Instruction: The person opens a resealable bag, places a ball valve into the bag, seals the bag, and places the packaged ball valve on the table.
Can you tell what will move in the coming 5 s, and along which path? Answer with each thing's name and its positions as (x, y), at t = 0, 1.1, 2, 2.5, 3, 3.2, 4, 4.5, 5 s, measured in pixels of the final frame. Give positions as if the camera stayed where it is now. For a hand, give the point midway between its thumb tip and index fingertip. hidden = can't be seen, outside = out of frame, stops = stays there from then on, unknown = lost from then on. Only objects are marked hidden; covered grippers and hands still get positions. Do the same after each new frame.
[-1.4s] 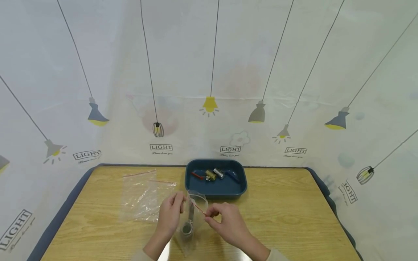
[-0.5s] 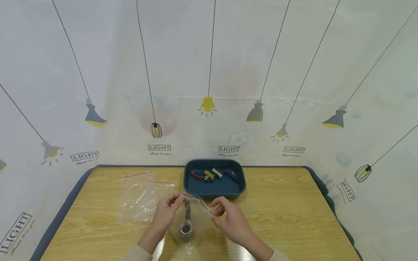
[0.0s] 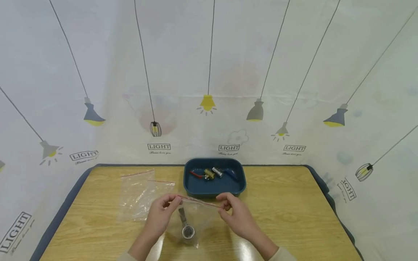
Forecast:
clear zip bag containing a silver ball valve: (193, 223) (210, 226) stops
left hand: (184, 195) (194, 203) stops
right hand: (217, 201) (228, 199) (223, 198) (205, 199) (199, 202) stops

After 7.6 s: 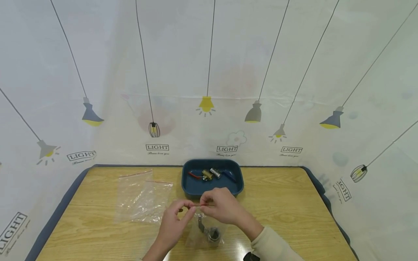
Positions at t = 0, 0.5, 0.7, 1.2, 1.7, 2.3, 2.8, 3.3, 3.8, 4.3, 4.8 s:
right hand: (202, 204) (199, 204) (201, 204) (204, 204) (206, 204) (208, 204) (212, 204) (210, 204) (214, 203) stops

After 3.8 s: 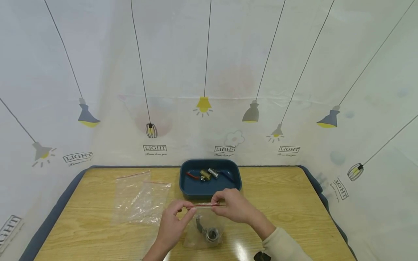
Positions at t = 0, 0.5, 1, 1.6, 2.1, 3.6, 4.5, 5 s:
right hand: (212, 203) (213, 204) (214, 203) (216, 203) (218, 203) (223, 202) (228, 201) (229, 201)

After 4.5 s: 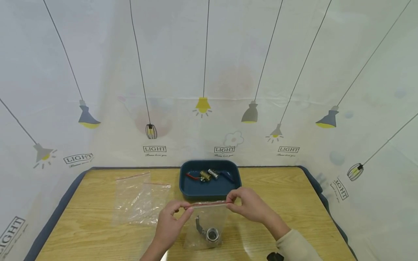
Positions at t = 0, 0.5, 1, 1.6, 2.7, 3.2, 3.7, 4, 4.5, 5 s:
right hand: (227, 202) (228, 202) (228, 202) (228, 202) (193, 204) (196, 205) (205, 204) (209, 203) (215, 203) (223, 202)

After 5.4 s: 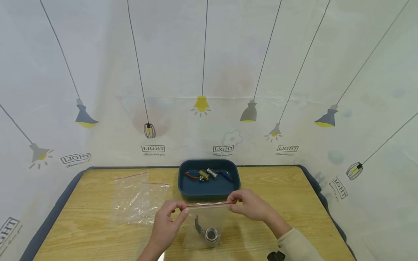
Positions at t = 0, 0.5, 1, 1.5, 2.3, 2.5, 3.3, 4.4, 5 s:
clear zip bag containing a silver ball valve: (206, 227) (207, 226) (206, 226) (206, 226) (206, 226) (206, 226) (208, 223) (259, 224) (269, 218)
left hand: (190, 205) (190, 204) (189, 204) (188, 203) (187, 202) (187, 202) (185, 202) (175, 205) (173, 206)
right hand: (227, 202) (229, 202) (228, 202) (225, 204) (221, 206) (221, 207) (223, 207) (271, 209) (281, 202)

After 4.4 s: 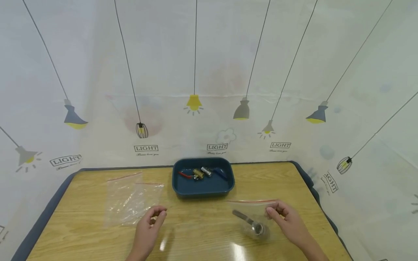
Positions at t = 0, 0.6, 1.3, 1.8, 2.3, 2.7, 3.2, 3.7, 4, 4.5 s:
clear zip bag containing a silver ball valve: (253, 221) (263, 214) (264, 202) (266, 197) stops
left hand: (169, 205) (167, 206) (165, 207) (164, 208) (163, 208) (162, 208) (157, 208) (152, 199) (149, 193) (147, 188)
right hand: (265, 205) (275, 198) (273, 182) (271, 180) (278, 181) (280, 182) (264, 182) (237, 194) (227, 201) (211, 207)

